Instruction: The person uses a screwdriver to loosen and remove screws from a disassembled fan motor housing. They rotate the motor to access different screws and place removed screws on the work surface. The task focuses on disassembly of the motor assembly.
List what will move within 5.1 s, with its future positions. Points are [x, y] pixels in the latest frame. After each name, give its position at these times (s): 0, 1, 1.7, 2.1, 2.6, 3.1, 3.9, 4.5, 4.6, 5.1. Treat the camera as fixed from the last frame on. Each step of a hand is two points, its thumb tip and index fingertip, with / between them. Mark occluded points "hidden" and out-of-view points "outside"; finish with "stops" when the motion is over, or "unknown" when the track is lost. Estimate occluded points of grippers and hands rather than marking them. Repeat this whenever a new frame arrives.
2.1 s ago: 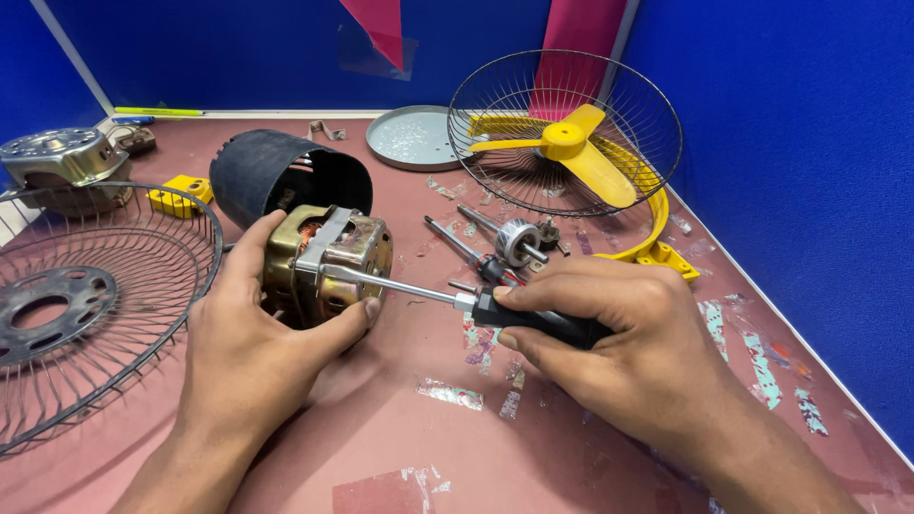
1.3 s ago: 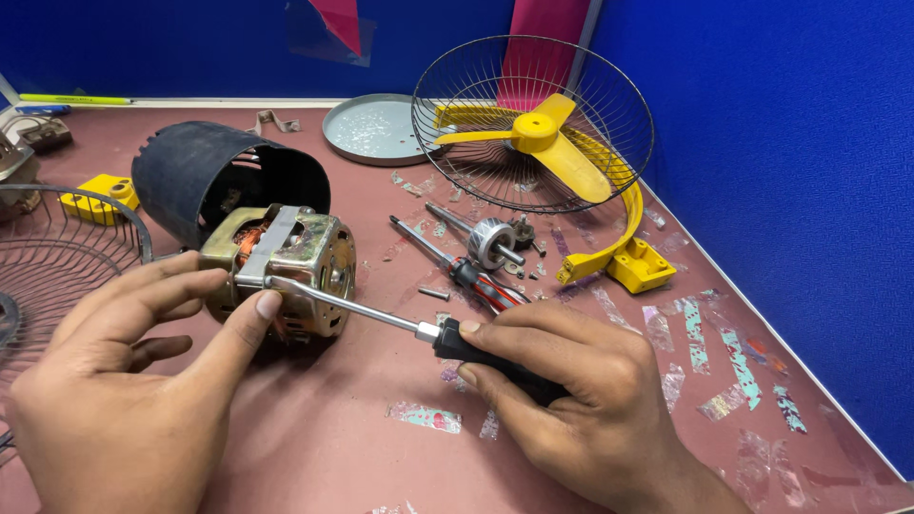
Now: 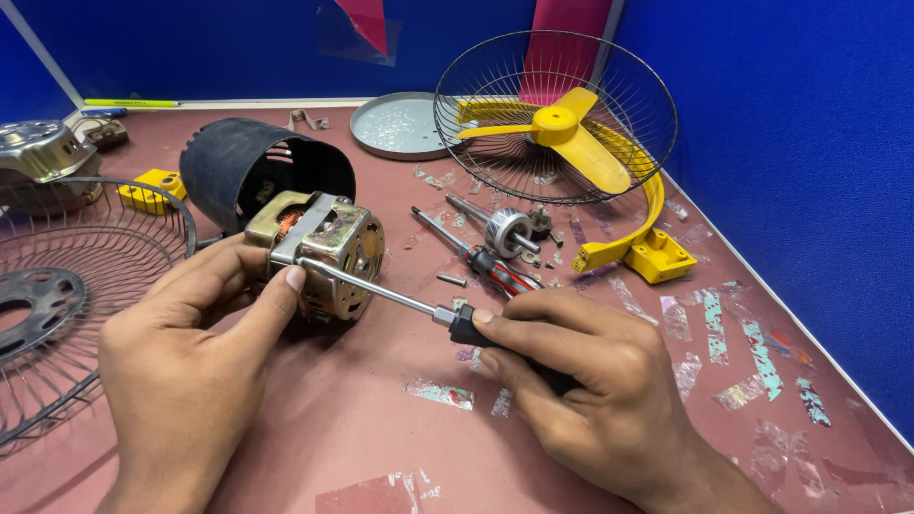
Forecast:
left hand: [286, 277]/[266, 249] [251, 263]/[248, 241] [245, 265]/[242, 245] [240, 269]/[240, 252] [245, 266]/[240, 251] [249, 267]/[244, 243] [247, 273]/[241, 248] stops

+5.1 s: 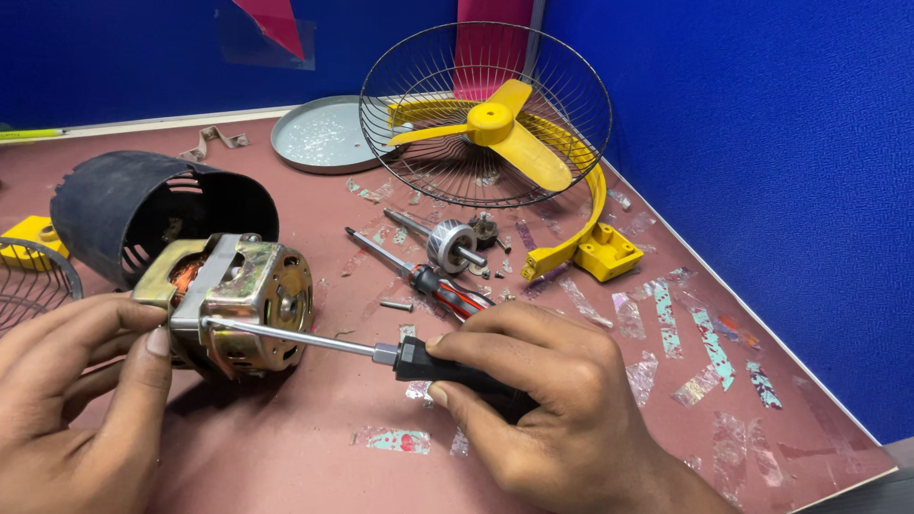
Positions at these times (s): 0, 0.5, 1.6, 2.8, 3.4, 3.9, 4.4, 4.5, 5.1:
brass-colored fan motor: [226, 307] [225, 300] [224, 301] [228, 298] [225, 302] [228, 301] [226, 298] [227, 300] [205, 308]
left hand: [157, 332]/[146, 304] [158, 323]/[146, 309] [154, 327]/[145, 301] [156, 326]/[153, 302] [156, 328]/[150, 316] [162, 330]/[153, 312] [162, 323]/[157, 311] [165, 324]/[159, 312] [169, 311]/[169, 295]

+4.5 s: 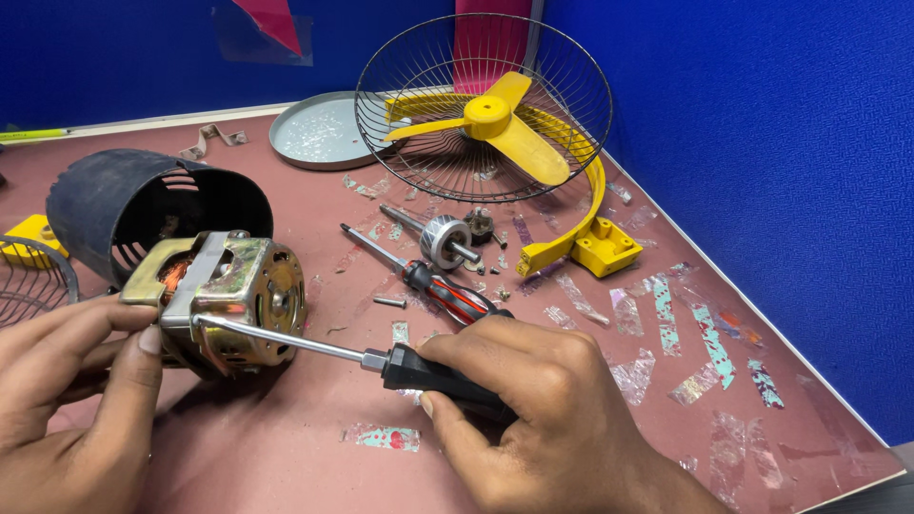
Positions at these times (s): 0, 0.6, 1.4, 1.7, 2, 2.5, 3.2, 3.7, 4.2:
left hand: [152, 329]/[145, 317] [163, 315]/[162, 299] [151, 338]/[146, 327] [144, 331]/[148, 328] [153, 332]/[155, 327] [144, 344]/[142, 335] [131, 338]/[137, 349] [141, 333]/[138, 342] [141, 332]/[136, 324]
right hand: [443, 397]/[423, 363] [435, 415]/[428, 365] [440, 398]/[430, 355] [437, 404]/[427, 358] [441, 397]/[435, 354] [438, 398]/[431, 354] [433, 394]/[429, 345] stops

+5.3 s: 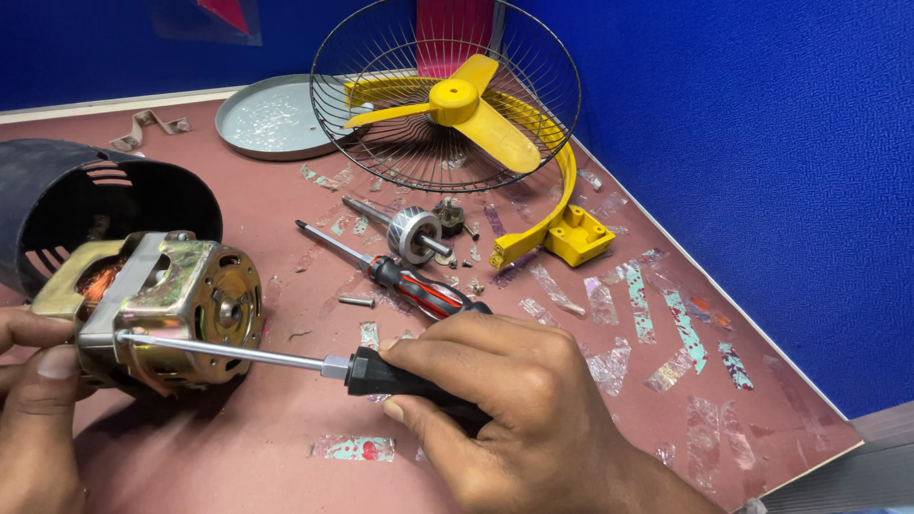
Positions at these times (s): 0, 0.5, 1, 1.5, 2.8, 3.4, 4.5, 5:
black-handled flathead screwdriver: [337, 368] [336, 366] [334, 361] [334, 352] [336, 350] [337, 345] stops
right hand: [399, 411]/[390, 363] [397, 406]/[384, 360] [396, 402]/[391, 353] [405, 388]/[392, 338] [415, 389]/[394, 340] [413, 379]/[394, 335] [423, 382]/[392, 337] [424, 375]/[391, 330]

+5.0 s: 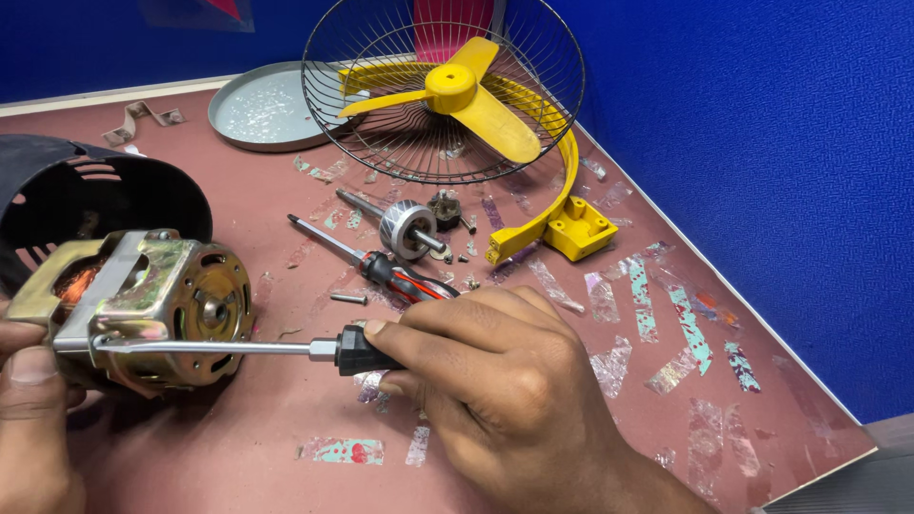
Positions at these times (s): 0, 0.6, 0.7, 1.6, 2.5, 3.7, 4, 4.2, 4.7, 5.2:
black-handled flathead screwdriver: [324, 350] [328, 363] [328, 362] [329, 370] [326, 365] [328, 375] [327, 371] [320, 368] [320, 400] [311, 363]
left hand: [40, 355]/[50, 349] [172, 378]/[98, 344] [170, 364]/[87, 331] [122, 355]/[88, 342] unknown
right hand: [421, 382]/[384, 338] [393, 408]/[385, 352] [392, 410]/[384, 352] [389, 413]/[384, 357] [392, 408]/[381, 356] [393, 416]/[387, 369] [392, 407]/[385, 363] [386, 410]/[381, 366] [397, 447]/[372, 391] [414, 402]/[361, 368]

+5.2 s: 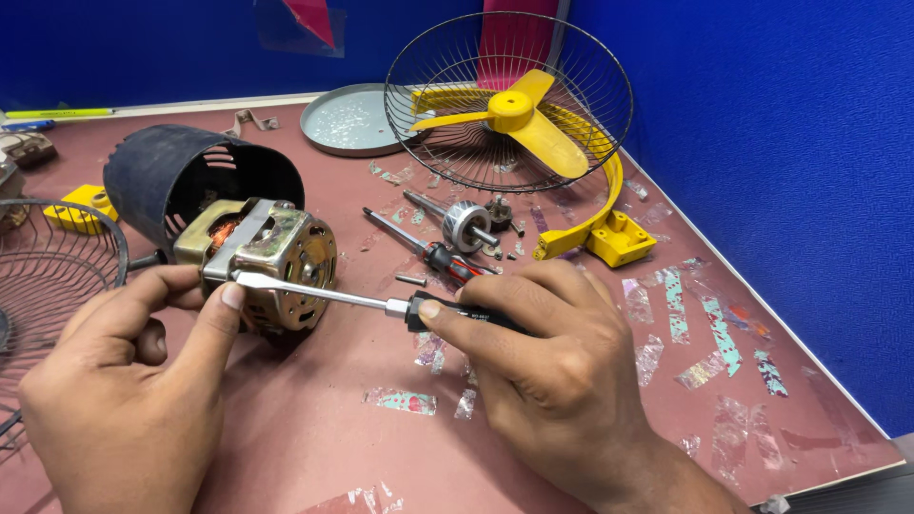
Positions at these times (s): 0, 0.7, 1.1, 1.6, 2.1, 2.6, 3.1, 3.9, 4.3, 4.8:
black-handled flathead screwdriver: [398, 308] [390, 339] [390, 340] [393, 336] [398, 330] [401, 321] [408, 322] [406, 315] [405, 302] [405, 327]
left hand: [228, 296]/[185, 267] [221, 295]/[186, 270] [225, 296]/[191, 269] [233, 294]/[202, 274] [221, 313]/[187, 305] [219, 310]/[185, 293] [221, 319]/[191, 308] [222, 320]/[199, 314] [224, 308]/[194, 295] [232, 310]/[195, 299]
right hand: [474, 352]/[439, 314] [449, 375]/[430, 339] [448, 377]/[427, 342] [447, 378]/[431, 334] [443, 374]/[435, 324] [446, 366]/[436, 315] [452, 368]/[444, 316] [463, 360]/[440, 308] [475, 338]/[437, 292] [454, 367]/[439, 316]

